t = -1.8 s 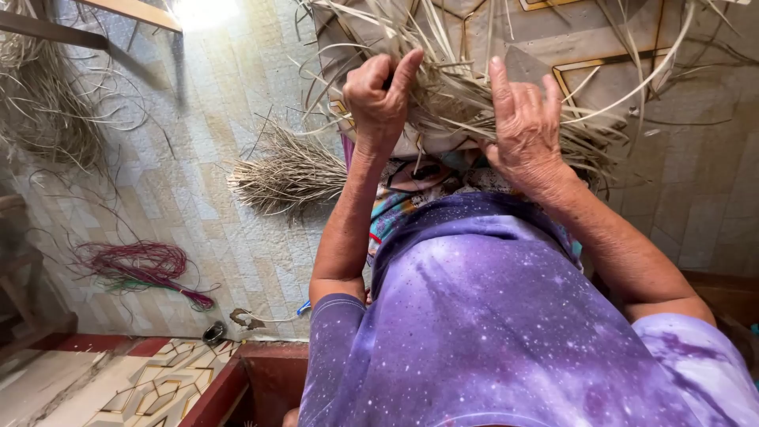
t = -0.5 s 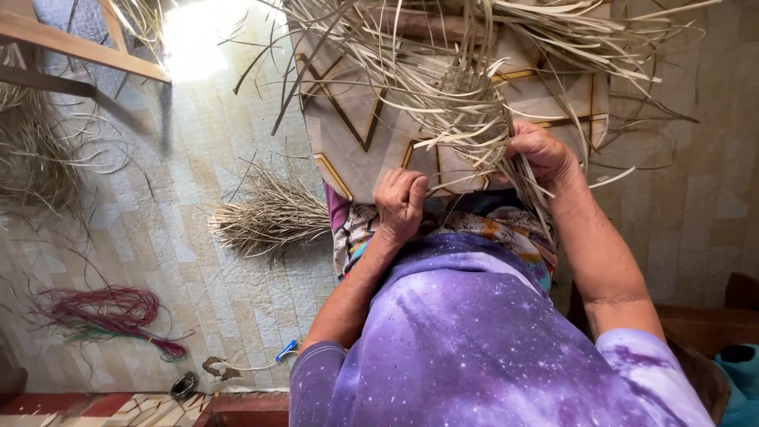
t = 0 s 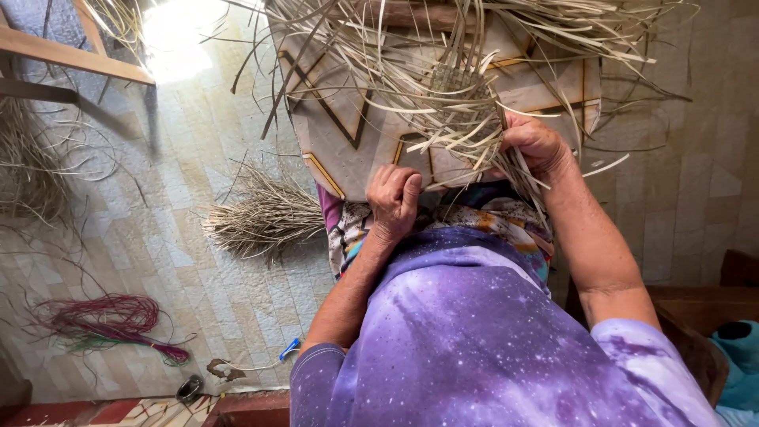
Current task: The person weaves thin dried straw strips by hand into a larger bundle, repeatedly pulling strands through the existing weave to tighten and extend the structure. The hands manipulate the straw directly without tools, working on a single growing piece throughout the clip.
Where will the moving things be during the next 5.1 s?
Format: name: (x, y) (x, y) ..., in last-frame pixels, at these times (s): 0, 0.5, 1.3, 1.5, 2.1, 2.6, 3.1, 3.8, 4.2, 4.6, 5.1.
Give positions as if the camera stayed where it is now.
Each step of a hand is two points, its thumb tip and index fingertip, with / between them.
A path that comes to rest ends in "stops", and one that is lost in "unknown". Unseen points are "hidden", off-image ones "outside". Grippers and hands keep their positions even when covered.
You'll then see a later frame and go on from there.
partly woven straw piece: (460, 97) (461, 96) (463, 99) (463, 98) (464, 95) (464, 94) (457, 93) (416, 142) (430, 127) (421, 131) (411, 141)
left hand: (416, 177)/(419, 179) (419, 175)/(419, 178) (420, 176)/(419, 179) (424, 176)/(421, 179) (426, 177)/(419, 179) (425, 177)/(420, 180) (455, 235)/(467, 219) (304, 148)/(325, 89) (280, 147)/(303, 137) (396, 175)/(382, 152) (383, 124)/(384, 132)
right hand: (494, 153)/(474, 137) (493, 152)/(472, 136) (496, 151)/(476, 139) (496, 153)/(478, 140) (496, 151)/(475, 136) (496, 151)/(475, 137) (491, 149)/(476, 137) (472, 152)/(454, 143) (492, 159)/(469, 124) (476, 162)/(457, 124) (442, 190)/(453, 153)

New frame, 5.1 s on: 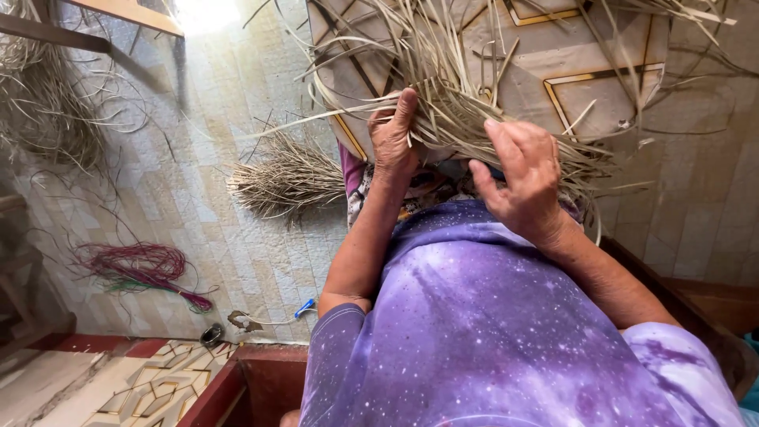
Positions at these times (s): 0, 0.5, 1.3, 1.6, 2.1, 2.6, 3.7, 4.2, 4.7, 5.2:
bundle of loose straw strips: (670, 6) hidden hidden hidden hidden hidden hidden hidden hidden (570, 30)
left hand: (413, 90)/(413, 99) (394, 77)/(410, 77) (378, 68)/(391, 83) (384, 63)/(396, 75) (371, 65)/(382, 76) (373, 72)/(394, 81) (362, 133)/(389, 152) (334, 122)/(364, 137) (371, 121)/(388, 137) (421, 109)/(416, 92)
right hand: (470, 164)/(486, 125) (438, 173)/(434, 155) (424, 182)/(412, 142) (418, 179)/(406, 146) (424, 182)/(405, 157) (472, 169)/(446, 149) unknown

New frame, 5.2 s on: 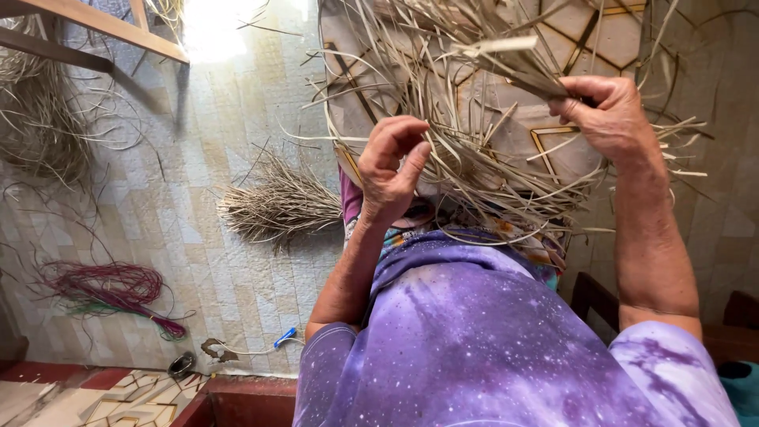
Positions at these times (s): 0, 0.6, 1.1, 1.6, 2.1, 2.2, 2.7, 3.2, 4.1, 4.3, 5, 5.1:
bundle of loose straw strips: (557, 89) (537, 112) (528, 125) (529, 126) (529, 127) (527, 127) (520, 128) (517, 129) (523, 112) (526, 114) (516, 114) (518, 113)
single long straw strip: hidden hidden hidden hidden hidden hidden hidden (398, 123) (310, 118) (223, 147) (317, 105) (317, 101)
left hand: (429, 145)/(426, 130) (401, 124)/(403, 115) (400, 116)/(408, 110) (414, 126)/(412, 124) (400, 128)/(412, 122) (386, 125)/(410, 123) (412, 143)/(399, 123) (389, 126)/(388, 125) (202, 171)/(199, 175) (146, 209)/(149, 209) (311, 139)/(312, 140) (320, 134)/(315, 128)
right hand: (550, 104)/(545, 91) (532, 120)/(531, 99) (534, 126)/(522, 118) (534, 121)/(522, 116) (531, 123)/(521, 117) (528, 124)/(520, 118) (521, 130)/(512, 123) (520, 134)/(508, 123) (535, 120)/(517, 106) (537, 121)/(520, 107) (533, 123)/(513, 108) (534, 123)/(513, 108)

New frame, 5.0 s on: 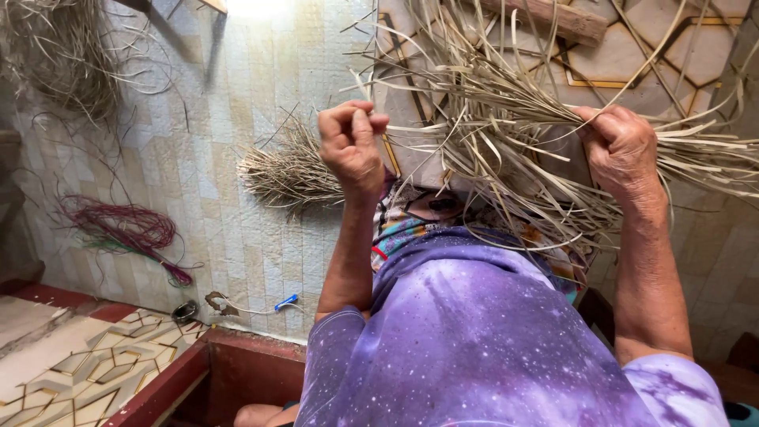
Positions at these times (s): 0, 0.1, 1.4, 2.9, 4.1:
bundle of loose straw strips: (574, 116) (576, 116) hidden (694, 97) (694, 97)
single long straw strip: (371, 77) (371, 72) (281, 112) (575, 140) (477, 195)
left hand: (359, 113)/(360, 114) (368, 108)/(364, 102) (173, 189)/(194, 180) (357, 196)/(352, 203) (473, 197)/(473, 186)

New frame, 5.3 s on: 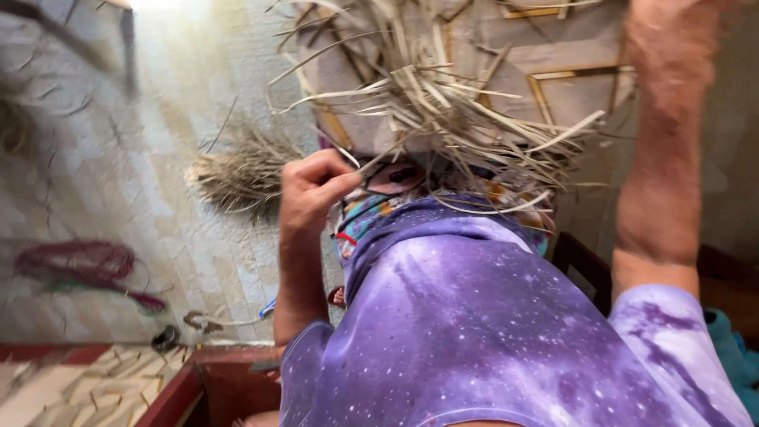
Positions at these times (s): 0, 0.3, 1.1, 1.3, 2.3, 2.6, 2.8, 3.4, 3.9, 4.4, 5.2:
single long straw strip: (474, 95) (411, 150) (406, 149) (410, 159) (535, 124) (500, 70) (493, 72) (510, 63) (487, 51) (383, 123) (392, 91)
left hand: (361, 177)/(353, 186) (405, 159)/(395, 169) (406, 143)/(408, 128) (410, 150)/(409, 143) (248, 146)/(238, 129) (368, 163)/(375, 161) (363, 158)/(377, 144) (345, 144)/(348, 145) (351, 138)/(353, 127) (366, 142)/(369, 145) (362, 130)/(361, 125)
right hand: (660, 22)/(646, 25) (420, 150)/(408, 136) (414, 142)/(415, 137) (418, 145)/(420, 145) (492, 124)/(497, 126) (413, 129)/(419, 125) (412, 126)/(410, 128) (378, 84)/(421, 102) (374, 113)/(409, 99) (389, 112)/(399, 104) (399, 68)/(401, 66)

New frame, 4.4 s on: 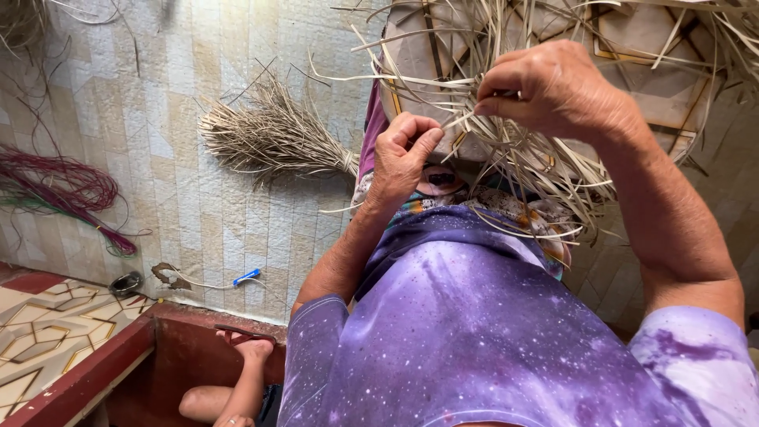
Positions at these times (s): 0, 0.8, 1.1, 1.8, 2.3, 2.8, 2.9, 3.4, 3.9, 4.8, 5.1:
partly woven straw piece: (493, 121) (493, 121) (493, 121) (506, 88) (520, 94) (546, 99) (539, 95) (534, 88) (529, 91) (544, 85) (551, 84)
single long straw strip: (463, 116) (481, 87) (468, 83) (471, 76) (529, 16) (519, 68) (503, 79) (490, 85) (488, 92) (504, 82) (507, 77)
left hand: (439, 130)/(439, 134) (428, 119)/(427, 114) (436, 118)/(438, 114) (458, 99)/(452, 121) (464, 93)/(463, 104) (487, 99)/(476, 118) (486, 97)/(474, 119) (481, 93)/(473, 113) (469, 99)/(476, 112) (486, 103)/(485, 109) (487, 101)/(485, 106)
right hand: (474, 108)/(485, 102) (497, 66)/(499, 65) (475, 70)/(483, 67) (475, 48)/(491, 41) (521, 137)/(530, 111) (531, 57)/(525, 54) (511, 67)/(506, 59) (496, 78)/(497, 70) (503, 74)/(506, 71) (513, 57)/(506, 53) (532, 44)/(511, 48)

